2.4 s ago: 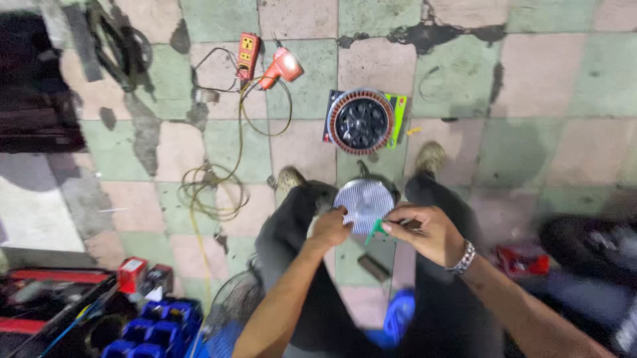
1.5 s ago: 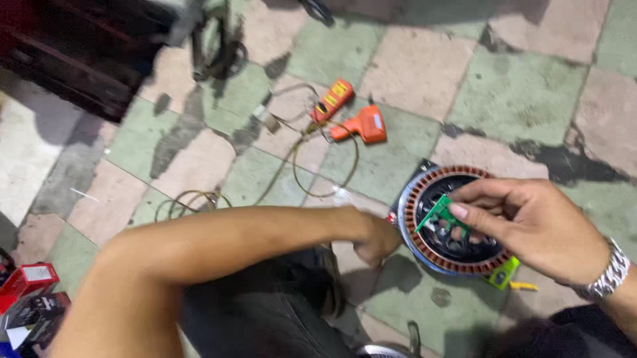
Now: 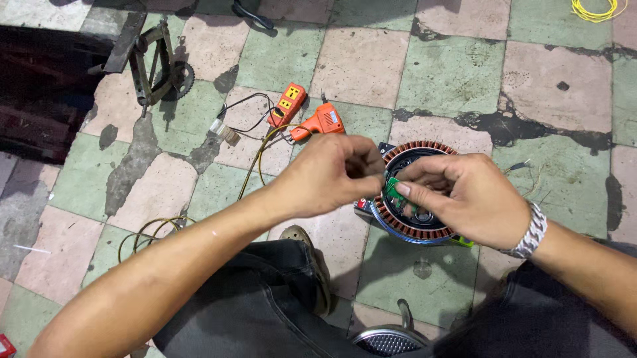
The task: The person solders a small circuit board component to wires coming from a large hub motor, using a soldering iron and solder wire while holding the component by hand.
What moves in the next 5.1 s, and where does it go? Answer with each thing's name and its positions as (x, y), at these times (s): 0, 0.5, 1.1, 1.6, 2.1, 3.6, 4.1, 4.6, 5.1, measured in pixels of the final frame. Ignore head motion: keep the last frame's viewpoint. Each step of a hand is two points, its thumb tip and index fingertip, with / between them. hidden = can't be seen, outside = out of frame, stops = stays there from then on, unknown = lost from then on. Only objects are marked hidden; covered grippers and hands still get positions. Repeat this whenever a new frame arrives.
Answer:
small green circuit board: (394, 189) (343, 169) (328, 159) (321, 144) (312, 140) (305, 155) (295, 146) (284, 137) (273, 127)
small green circuit board: hidden hidden hidden (319, 140) (341, 173) stops
orange soldering gun: (324, 119) (324, 119) (324, 119) (324, 119) (324, 119) (324, 119) (324, 119) (324, 119) (276, 100)
long yellow power cable: (244, 189) (244, 189) (244, 189) (244, 189) (244, 189) (244, 189) (219, 158) (234, 233) (234, 233)
left hand: (380, 184)/(376, 177) (322, 173)/(321, 170) (324, 157)/(323, 150) (314, 144)/(315, 137) (307, 141)/(305, 135) (299, 161)/(298, 155) (274, 132)/(272, 130) (282, 60)/(274, 60) (278, 132)/(277, 130)
right hand: (400, 191)/(394, 188) (352, 169)/(346, 161) (329, 163)/(328, 158) (327, 151)/(327, 143) (325, 134)/(336, 125) (309, 155)/(306, 146) (305, 107)/(313, 94) (311, 116)/(308, 109) (302, 119)/(302, 118)

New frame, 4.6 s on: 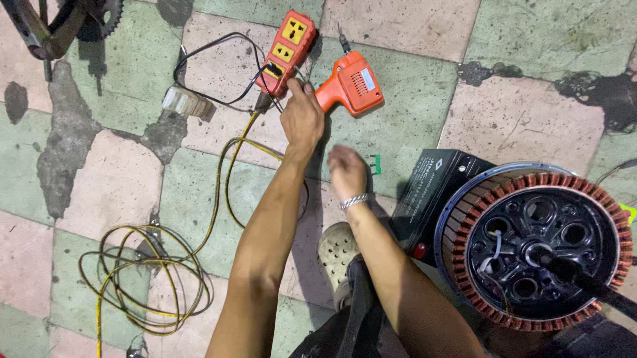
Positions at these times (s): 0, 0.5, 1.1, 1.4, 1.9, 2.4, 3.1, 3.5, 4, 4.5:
small green circuit board: (307, 192) (294, 177) (341, 247) (407, 346) outside outside outside outside outside outside
orange soldering gun: (353, 85) (374, 158) outside outside outside outside outside outside outside outside
left hand: (309, 87)/(299, 85) (300, 186)/(298, 181) (331, 278)/(334, 259) outside/(401, 357) outside outside outside outside outside (441, 353)/(433, 328)
right hand: (334, 159)/(331, 149) (336, 172)/(335, 169) (443, 351)/(439, 332) outside outside outside outside outside outside outside

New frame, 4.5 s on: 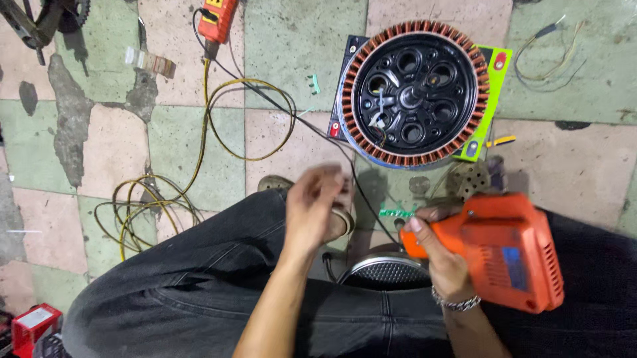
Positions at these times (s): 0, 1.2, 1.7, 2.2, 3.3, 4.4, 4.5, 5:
small green circuit board: (396, 213) (394, 205) (397, 205) (398, 204) (407, 226) (359, 155) (359, 154) (369, 158)
orange soldering gun: (501, 249) (497, 235) (500, 235) (501, 234) (525, 249) (467, 298) (472, 294) (477, 293)
left hand: (343, 178)/(345, 172) (361, 156)/(364, 160) (381, 166)/(387, 171) (392, 168)/(400, 177) (393, 223)/(391, 235) (349, 174)/(359, 173) (349, 175)/(361, 175) (355, 181)/(366, 178)
right hand: (415, 221)/(417, 219) (414, 215)/(427, 210) (416, 214)/(428, 210) (419, 213)/(429, 211) (424, 222)/(433, 217) (436, 265)/(438, 260) (439, 267)/(442, 261) (444, 270)/(448, 260)

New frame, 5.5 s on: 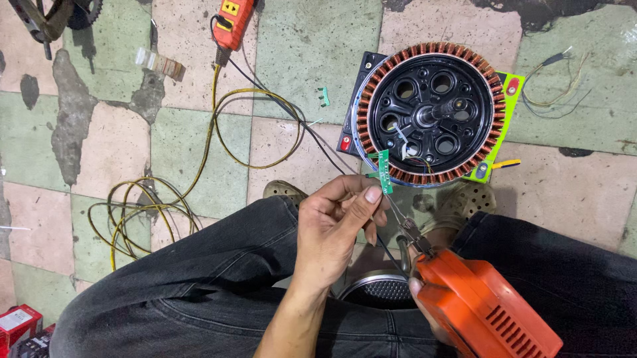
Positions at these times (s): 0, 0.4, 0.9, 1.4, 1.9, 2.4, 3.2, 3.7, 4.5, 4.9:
small green circuit board: (384, 172) (376, 175) (374, 176) (374, 177) (375, 178) (373, 178) (373, 181) (368, 180) (417, 221) (418, 217)
orange soldering gun: (481, 307) (482, 308) (482, 307) (481, 307) (479, 308) (479, 308) (476, 311) (472, 310) (535, 267) (547, 266)
left hand: (371, 193)/(381, 190) (379, 201)/(384, 192) (379, 202)/(374, 189) (379, 201)/(370, 203) (381, 200)/(374, 198) (380, 199)/(378, 189) (381, 199)/(373, 189) (376, 202)/(368, 190) (408, 245)/(410, 235) (418, 246)/(413, 237)
right hand: (447, 285)/(453, 271) (445, 287)/(453, 270) (446, 292)/(454, 271) (443, 294)/(450, 274) (441, 294)/(449, 276) (440, 298)/(445, 280) (432, 295)/(446, 272) (424, 296)/(441, 269) (429, 242)/(436, 237) (439, 243)/(438, 239)

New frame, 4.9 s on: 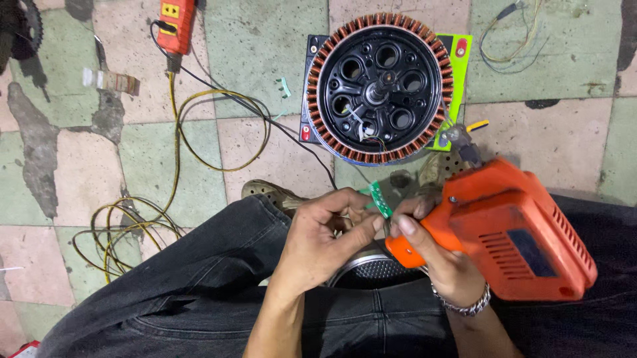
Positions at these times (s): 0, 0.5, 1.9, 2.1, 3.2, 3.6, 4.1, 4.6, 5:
small green circuit board: (381, 200) (332, 172) (318, 176) (317, 171) stops
orange soldering gun: (513, 229) (470, 270) (471, 272) (473, 269) (470, 271) (468, 273) (464, 274) (461, 272) (457, 272)
left hand: (383, 230)/(378, 221) (343, 187)/(337, 182) (329, 195)/(330, 193) (329, 189)/(332, 188) (332, 184)/(326, 182) stops
right hand: (407, 223)/(406, 219) (404, 263)/(427, 231) (405, 288)/(418, 253) (406, 288)/(419, 252) (413, 289)/(425, 248) (409, 286)/(425, 244) (397, 274)/(408, 236) (398, 291)/(416, 246) (392, 286)/(406, 241)

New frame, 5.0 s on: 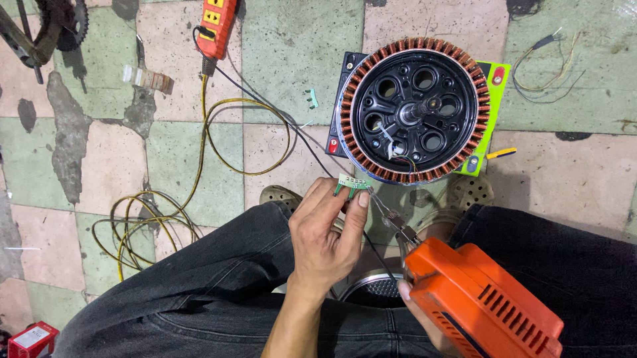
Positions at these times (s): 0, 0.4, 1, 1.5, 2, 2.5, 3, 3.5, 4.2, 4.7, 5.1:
small green circuit board: (354, 183) (355, 181) (403, 238) (405, 247) (403, 252) (405, 248) (407, 243) (406, 249) (394, 256) stops
orange soldering gun: (480, 297) (480, 296) (511, 274) (501, 265) (493, 262) (506, 253) (512, 243) (504, 238) (503, 254) (495, 255) (486, 247)
left hand: (366, 194)/(357, 193) (365, 194)/(356, 192) (390, 261)/(377, 255) (389, 277)/(381, 272) (388, 275)/(386, 270) (391, 283)/(382, 272) (376, 259)/(377, 242) (387, 274)/(396, 258) (385, 262)/(382, 252) (382, 263)/(382, 252) (383, 255)/(382, 249)
right hand: (410, 304)/(428, 260) (406, 305)/(425, 253) (409, 260)/(409, 250) (405, 261)/(403, 249) (406, 265)/(411, 250) (411, 260)/(405, 253) (414, 254)/(422, 243) (414, 255)/(406, 246) (402, 266)/(412, 255) (399, 268)/(408, 252) (397, 269)/(403, 257)

